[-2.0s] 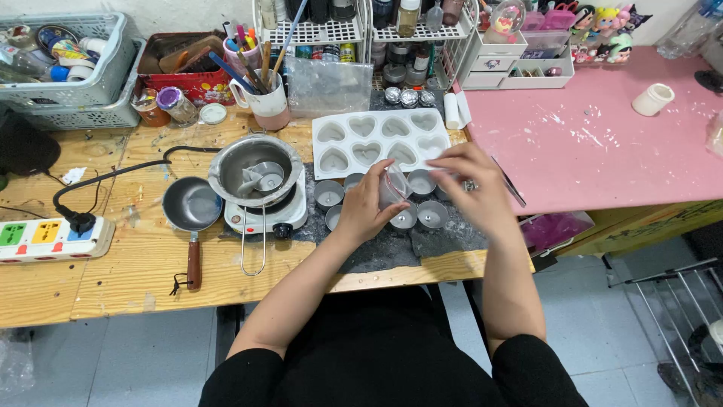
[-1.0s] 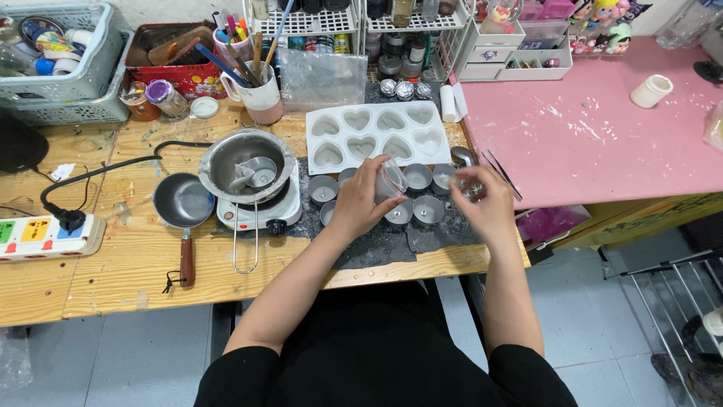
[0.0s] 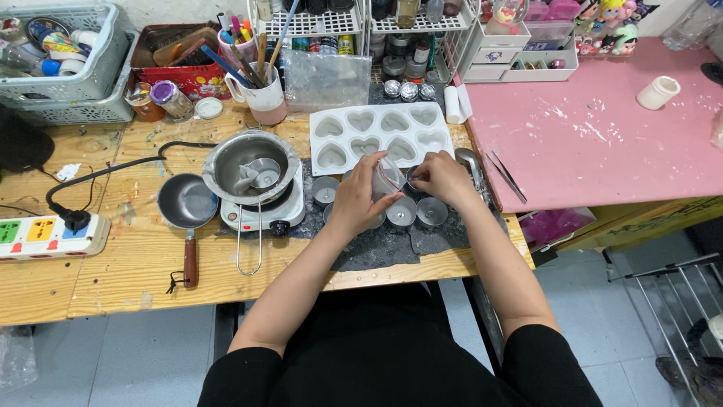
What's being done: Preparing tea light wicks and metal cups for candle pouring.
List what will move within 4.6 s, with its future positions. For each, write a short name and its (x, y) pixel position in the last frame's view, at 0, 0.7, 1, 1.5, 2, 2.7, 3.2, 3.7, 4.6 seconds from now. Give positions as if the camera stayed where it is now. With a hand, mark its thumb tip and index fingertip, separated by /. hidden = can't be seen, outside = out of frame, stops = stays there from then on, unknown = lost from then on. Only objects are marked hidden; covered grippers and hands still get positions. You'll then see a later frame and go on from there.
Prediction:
left hand: (404, 197)/(382, 152) (407, 196)/(387, 153) (408, 198)/(389, 154) (408, 198)/(389, 154) (411, 207)/(393, 158) (403, 193)/(382, 152) (403, 193)/(381, 151) (403, 192)/(381, 149) (395, 188)/(362, 144)
right hand: (414, 186)/(415, 179) (474, 180)/(477, 174) (466, 205)/(465, 197) (456, 208)/(457, 199) (440, 187)/(439, 174) (466, 167)/(464, 153) (490, 216)/(492, 206) (495, 224)/(495, 216) (381, 189)/(388, 155)

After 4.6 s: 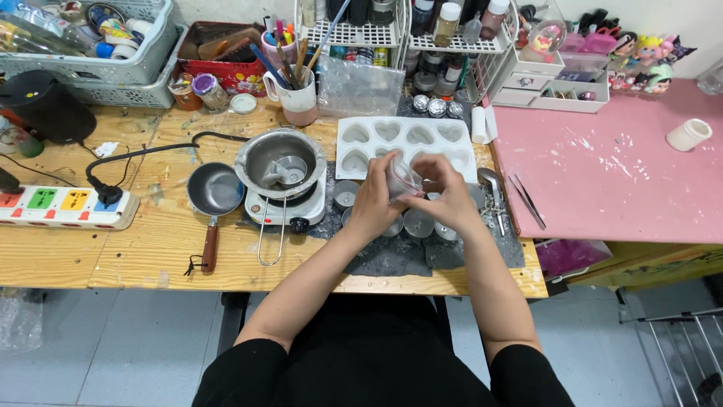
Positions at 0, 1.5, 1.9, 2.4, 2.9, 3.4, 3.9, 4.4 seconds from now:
left hand: (418, 197)/(391, 151) (398, 171)/(400, 168) stops
right hand: (404, 197)/(414, 164) (416, 176)/(410, 171) stops

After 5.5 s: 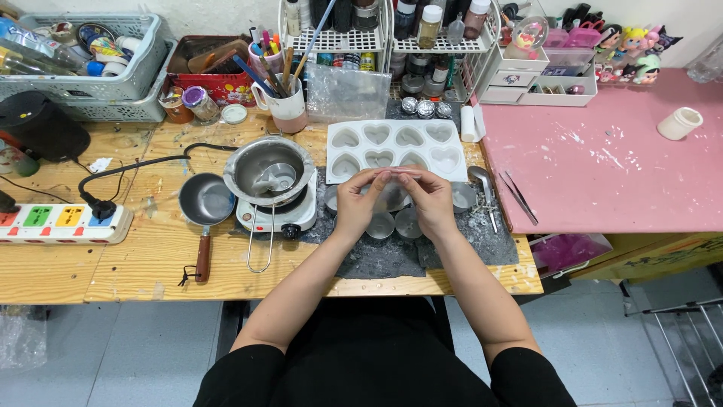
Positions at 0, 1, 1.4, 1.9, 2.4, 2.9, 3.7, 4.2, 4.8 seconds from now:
small clear zip bag: (392, 192) (392, 201) (394, 203) (398, 201) (421, 172) (481, 140) (471, 154) stops
metal tweezers: (521, 197) (521, 197) (521, 197) (521, 197) (521, 197) (521, 197) (497, 168) (237, 190) (234, 185)
metal tea light cup: (279, 176) (279, 176) (279, 176) (279, 176) (279, 176) (279, 176) (279, 176) (279, 176) (280, 194)
left hand: (387, 177)/(391, 171) (391, 183)/(390, 175) (391, 183)/(392, 178) (392, 185)/(392, 180) (401, 191)/(386, 158) (278, 234)/(315, 229) (287, 250)/(301, 256) (292, 254)/(300, 263) (292, 253)/(300, 262)
right hand: (403, 179)/(398, 171) (399, 182)/(399, 179) (412, 179)/(402, 179) (414, 179)/(407, 177) (439, 158)/(436, 159) (501, 134)/(511, 132) (532, 179)/(537, 176) (299, 185)/(297, 174) (279, 190)/(279, 179)

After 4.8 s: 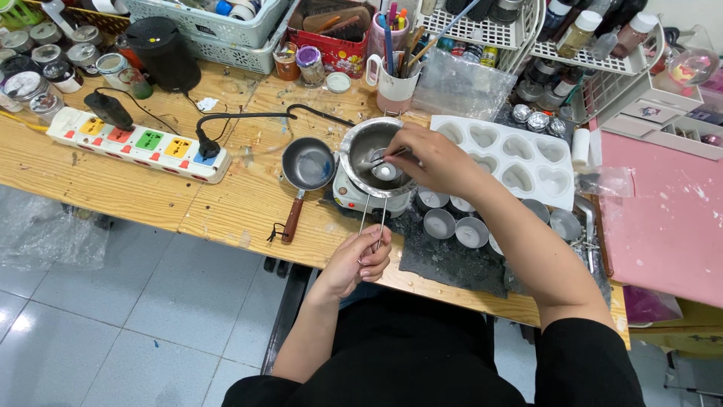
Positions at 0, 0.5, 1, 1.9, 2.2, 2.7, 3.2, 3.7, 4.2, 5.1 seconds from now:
metal tweezers: (390, 156) (413, 126) (426, 143) (416, 166) (418, 152) (424, 170) (431, 185) (427, 150) (460, 153) (441, 183)
metal tea light cup: (385, 170) (385, 169) (385, 170) (391, 175) (391, 171) (400, 162) (399, 164) (400, 138) (420, 151) (401, 159)
right hand: (387, 165)/(391, 154) (413, 125)/(421, 121) (414, 146)/(423, 140) (413, 172)/(409, 164) (417, 159)/(415, 150) (442, 188)/(424, 179) (445, 207)/(431, 199) (434, 173)/(425, 160) (474, 162)/(470, 161) (448, 205)/(431, 198)

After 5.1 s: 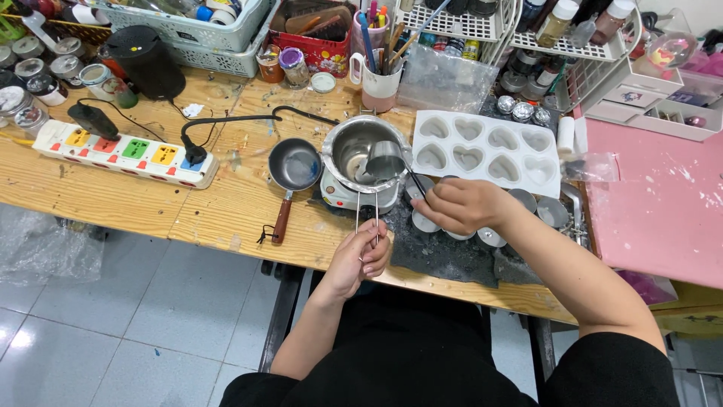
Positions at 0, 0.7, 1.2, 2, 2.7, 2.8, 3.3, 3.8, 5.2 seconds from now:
metal tweezers: (416, 181) (443, 158) (454, 138) (613, 235) (569, 194) (568, 192) (558, 192) (553, 158) (392, 145)
metal tea light cup: (385, 159) (397, 153) (407, 149) (559, 236) (549, 242) stops
metal tea light cup: (521, 202) (521, 202) (521, 202) (521, 202) (521, 202) (521, 202) (514, 202) (484, 162) (373, 162)
right hand: (433, 203)/(416, 196) (450, 167)/(445, 164) (456, 134)/(455, 130) (614, 229)/(613, 225) (567, 188)/(574, 186) (561, 187)/(569, 185) (552, 191)/(555, 185) (553, 152)/(564, 145) (385, 152)/(386, 140)

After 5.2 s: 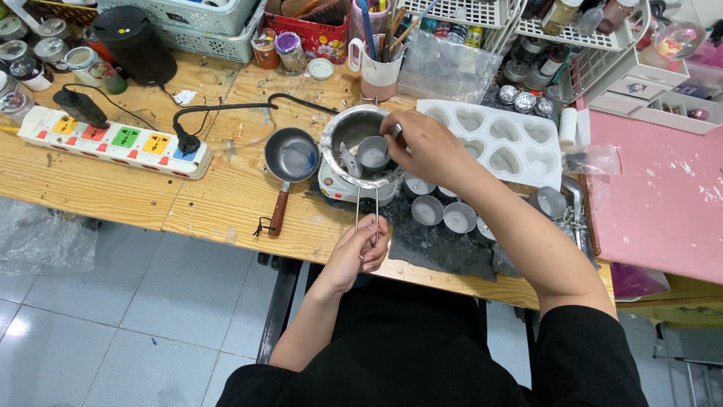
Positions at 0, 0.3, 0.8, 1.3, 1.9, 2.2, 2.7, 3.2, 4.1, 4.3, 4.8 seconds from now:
metal tweezers: (394, 136) (418, 124) (577, 161) (616, 199) hidden hidden hidden hidden hidden hidden hidden
steel melting pot with wire handle: (363, 146) (365, 144) (368, 142) (368, 139) (371, 140) (371, 140) (360, 137) (354, 136) (380, 136) (382, 137) (377, 133)
left hand: (374, 224)/(383, 233) (370, 218)/(381, 225) (367, 216)/(380, 221) (396, 267)/(409, 232) (521, 237)/(515, 215) (533, 215)/(521, 190) (546, 187)/(551, 143) (547, 184)/(544, 147) (542, 224)/(538, 189) (495, 223)/(496, 199) (407, 223)/(437, 198)
right hand: (387, 142)/(388, 130) (417, 122)/(422, 116) (578, 168)/(586, 160) (626, 210)/(634, 213) (572, 147)/(577, 142) (551, 125)/(560, 126) (558, 112)/(570, 115) (556, 116)/(577, 105) (553, 138)/(547, 128) stops

